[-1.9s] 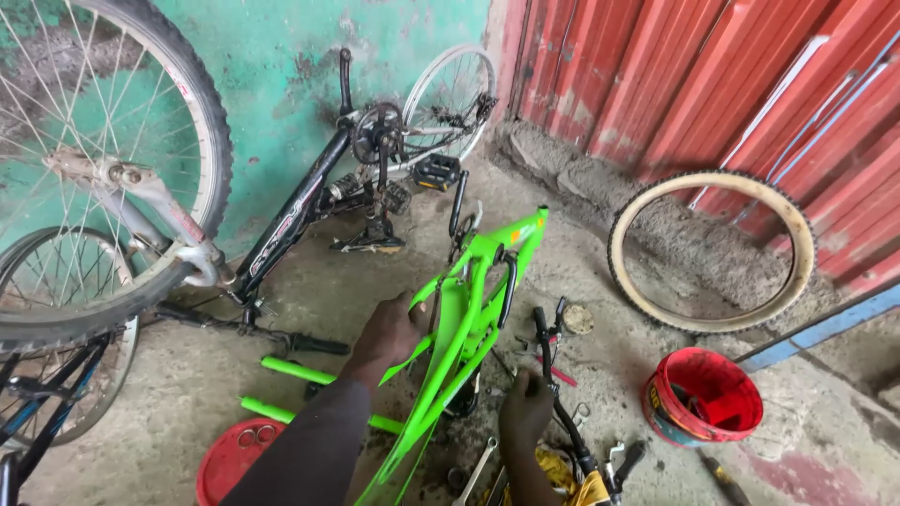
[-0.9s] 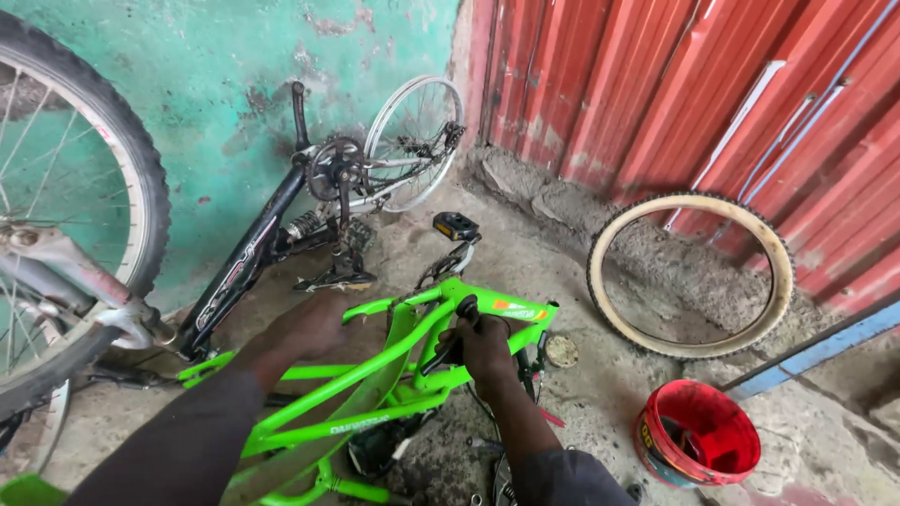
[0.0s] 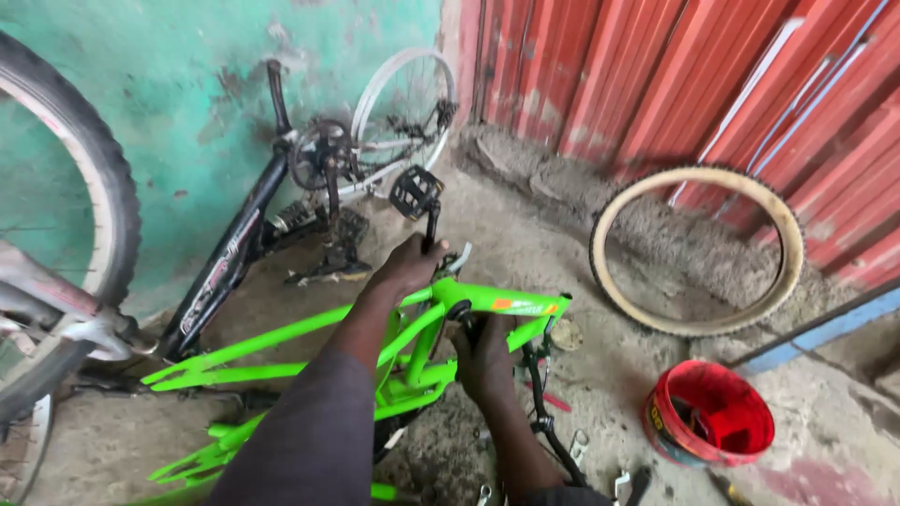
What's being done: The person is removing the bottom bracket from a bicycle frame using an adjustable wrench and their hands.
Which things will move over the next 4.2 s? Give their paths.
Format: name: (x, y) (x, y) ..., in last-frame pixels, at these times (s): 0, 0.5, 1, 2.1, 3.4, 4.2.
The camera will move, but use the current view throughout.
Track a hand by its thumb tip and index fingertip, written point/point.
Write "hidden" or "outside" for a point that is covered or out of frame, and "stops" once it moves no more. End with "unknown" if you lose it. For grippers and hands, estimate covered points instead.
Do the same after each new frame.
black crank with pedal: (444, 274) (443, 288) (442, 291) (446, 290) (440, 292) (435, 290)
right hand: (450, 335)/(470, 325) (455, 340)/(467, 329) (440, 341)/(447, 335) (443, 339)/(470, 327) (444, 330)/(472, 320) (443, 383)/(440, 382)

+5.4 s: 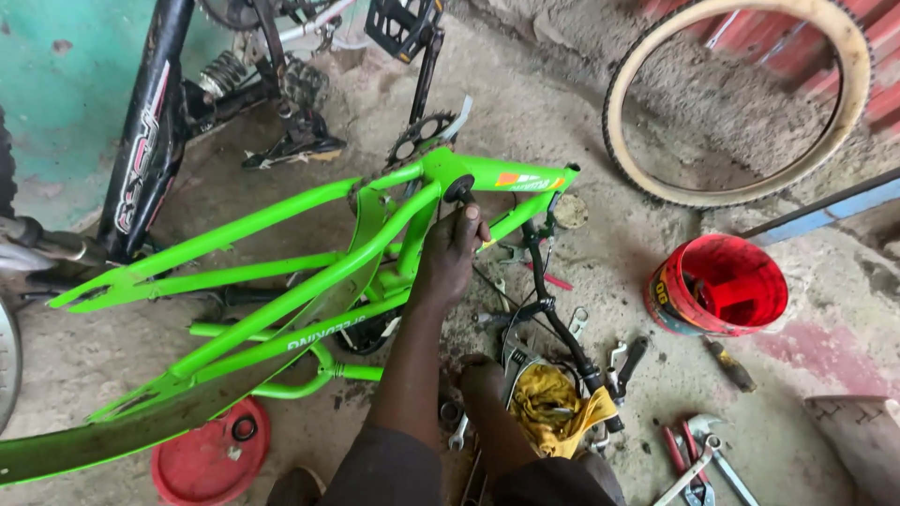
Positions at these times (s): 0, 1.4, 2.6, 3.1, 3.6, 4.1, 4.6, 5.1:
green bicycle frame: (408, 239) (394, 250) (376, 211) (375, 206) (418, 221) (339, 232) (351, 238) (347, 229)
black crank with pedal: (443, 166) (433, 169) (404, 132) (410, 121) (442, 148) (426, 158) (439, 173) (437, 162)
left hand: (470, 210)/(483, 242) (455, 238)/(473, 242) (331, 201)/(274, 198) (336, 205)/(290, 194) (387, 197)/(343, 185) (443, 224)/(400, 165) (434, 213)/(406, 163) (440, 210)/(404, 153)
right hand: (471, 369)/(464, 362) (459, 212)/(470, 209) (431, 192)/(409, 214) (433, 181)/(406, 200) (448, 205)/(426, 227) (435, 274)/(422, 258) (497, 372)/(493, 377) outside

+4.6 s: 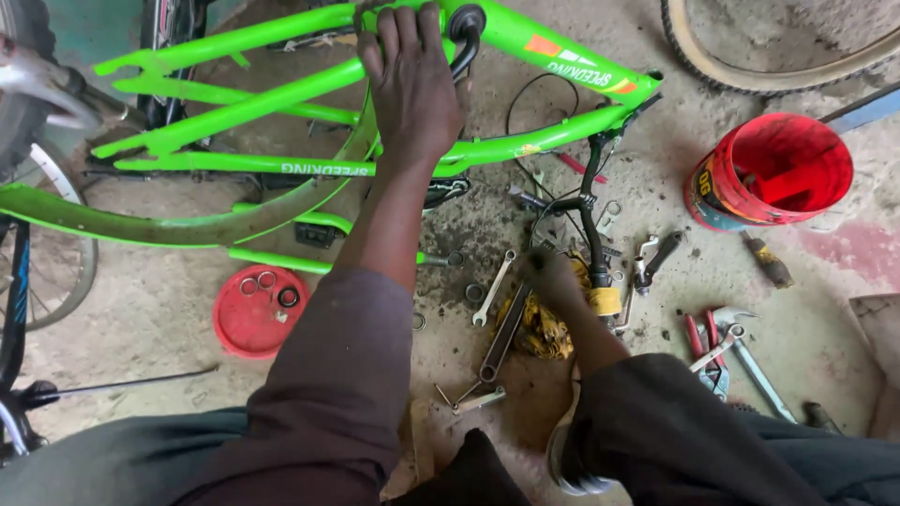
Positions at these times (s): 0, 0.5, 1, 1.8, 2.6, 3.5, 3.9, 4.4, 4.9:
green bicycle frame: (368, 105) (364, 96) (385, 103) (375, 93) (375, 88) (372, 86) (366, 70) (366, 70) (378, 93)
black crank with pedal: (465, 22) (463, 7) (477, 23) (462, 6) (463, 7) (468, 6) outside outside (468, 7)
yellow rag: (551, 320) (551, 320) (551, 320) (562, 288) (519, 349) (551, 328) stops
left hand: (461, 77)/(426, 8) (468, 73)/outside (466, 65)/(438, 3) (469, 38)/outside (468, 52)/outside (464, 53)/outside (446, 34)/outside (463, 42)/outside (467, 36)/(431, 37)
right hand: (527, 264)/(523, 269) (467, 413)/(458, 395) (488, 302)/(498, 288) (475, 269)/(475, 260) (500, 333)/(525, 306) (495, 305)/(506, 272) (448, 312)/(458, 289) (439, 307)/(442, 299) (583, 248)/(618, 261)

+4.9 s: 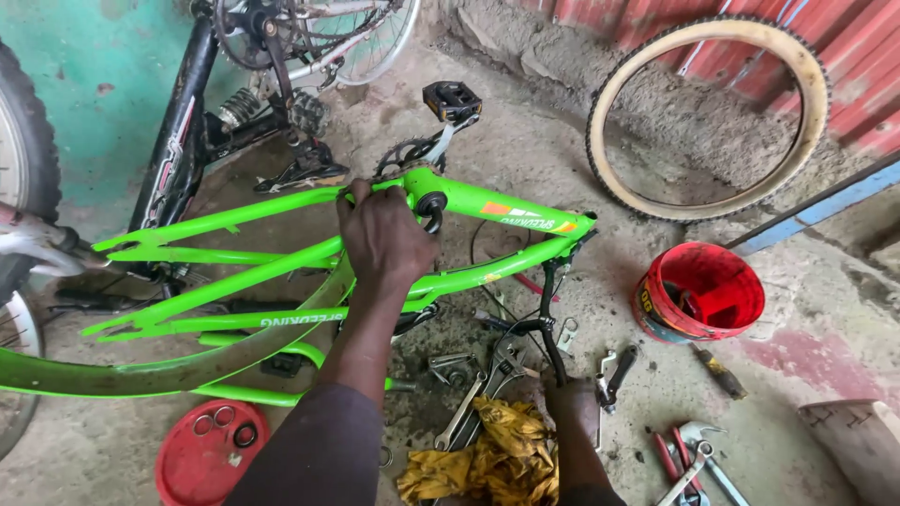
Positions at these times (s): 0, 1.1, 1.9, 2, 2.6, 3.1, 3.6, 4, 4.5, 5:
green bicycle frame: (359, 253) (358, 247) (378, 243) (377, 242) (356, 244) (357, 238) (374, 237) (378, 237) stops
black crank with pedal: (429, 194) (433, 188) (455, 194) (456, 194) (435, 191) (428, 186) (436, 194) stops
black handlebar with cables: (546, 323) (521, 300) (496, 307) stops
flat silver spanner: (567, 336) (567, 336) (546, 338) (541, 338) (440, 256) (449, 261) (506, 196) (489, 208) (473, 202) (469, 206)
left hand: (429, 212)/(402, 213) (431, 213)/(405, 189) (459, 225)/(431, 185) (455, 217)/(431, 180) (403, 220)/(397, 202) (410, 228)/(401, 185) (433, 242)/(430, 227) (437, 224)/(431, 198) (441, 227)/(431, 199) (434, 220)/(445, 233)
right hand: (547, 372)/(582, 383) (512, 359)/(523, 361) (542, 353)/(546, 350) (537, 346)/(540, 341) (471, 255)/(467, 230) (472, 241)/(469, 235) (499, 208)/(514, 181) (483, 221)/(499, 197) (474, 218)/(485, 197) (467, 213)/(474, 205)

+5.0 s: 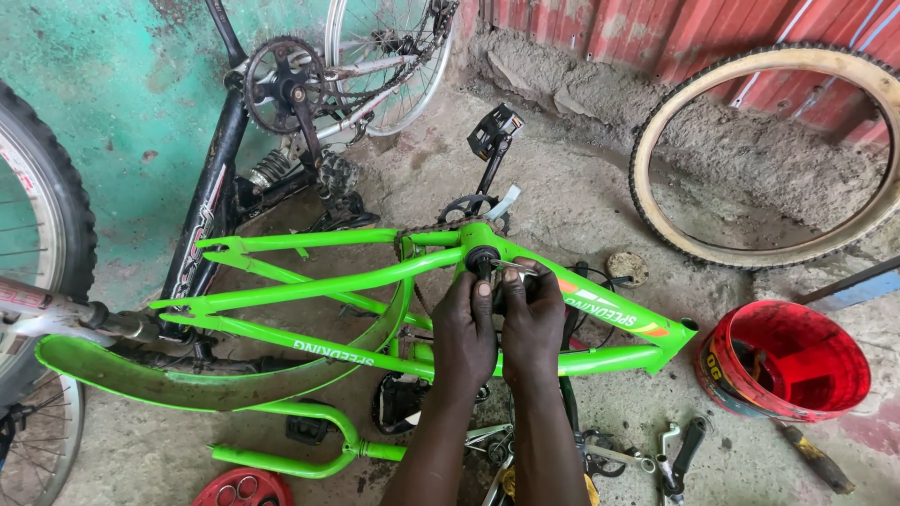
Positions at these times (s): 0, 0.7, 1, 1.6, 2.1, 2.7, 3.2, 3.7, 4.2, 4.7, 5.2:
flat silver spanner: (517, 268) (511, 267) (542, 277) (550, 253) (563, 279) (506, 282) (505, 282) (503, 282) (505, 276) (504, 267) (580, 294)
left hand: (478, 281)/(489, 292) (477, 274)/(478, 264) (468, 275)/(490, 303) (470, 277)/(488, 309) (472, 275)/(488, 308) (467, 272)/(488, 305) (466, 272)/(490, 306) (468, 272)/(489, 306) (474, 274)/(472, 266) (481, 279)/(473, 260) (473, 276)/(483, 282)
right hand: (512, 269)/(518, 259) (505, 260)/(505, 265) (549, 259)/(578, 258) (540, 257)/(558, 241) (544, 263)/(557, 263) (512, 283)/(518, 302) (514, 288)/(510, 305) (512, 288)/(510, 297) (508, 281)/(505, 293) (507, 267)/(502, 282) (557, 267)/(561, 271)

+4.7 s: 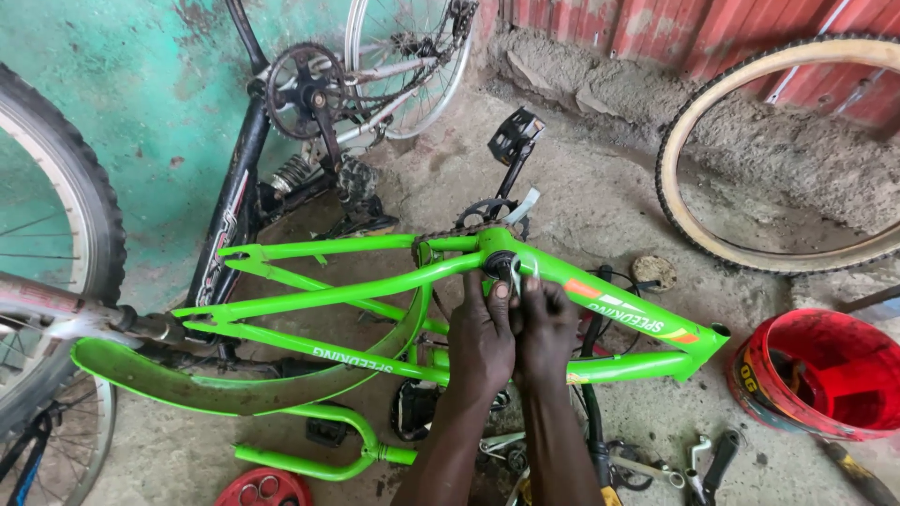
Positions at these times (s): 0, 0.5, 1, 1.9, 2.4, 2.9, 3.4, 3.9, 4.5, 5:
green bicycle frame: (436, 302) (438, 303) (444, 301) (442, 314) (444, 306) (446, 308) (451, 306) (455, 302) (449, 301) (448, 300)
black crank with pedal: (499, 256) (501, 255) (506, 255) (505, 252) (508, 248) (507, 243) (516, 246) (517, 243) (510, 240) (507, 242)
yellow rag: (531, 505) (531, 505) (531, 505) outside outside outside outside stops
flat silver spanner: (522, 277) (601, 303) hidden hidden hidden hidden hidden hidden hidden hidden
slim silver wrench: (501, 440) (501, 440) (501, 440) (501, 440) (501, 440) (501, 440) (501, 440) (525, 369) (553, 286) (540, 279)
left hand: (499, 289)/(491, 270) (491, 287)/(501, 292) (496, 290)/(508, 313) (501, 274)/(510, 313) (506, 270)/(517, 307) (510, 267)/(519, 305) (519, 271)/(529, 309) (518, 268)/(529, 302) (510, 264)/(520, 304) (507, 268)/(517, 308)
right hand: (525, 277)/(521, 292) (577, 277)/(581, 281) (570, 292)/(572, 294) outside/(559, 505) (539, 430)/(563, 416) outside (511, 499)/(508, 477) outside/(494, 479) (558, 324)/(552, 324) (566, 324)/(561, 317)

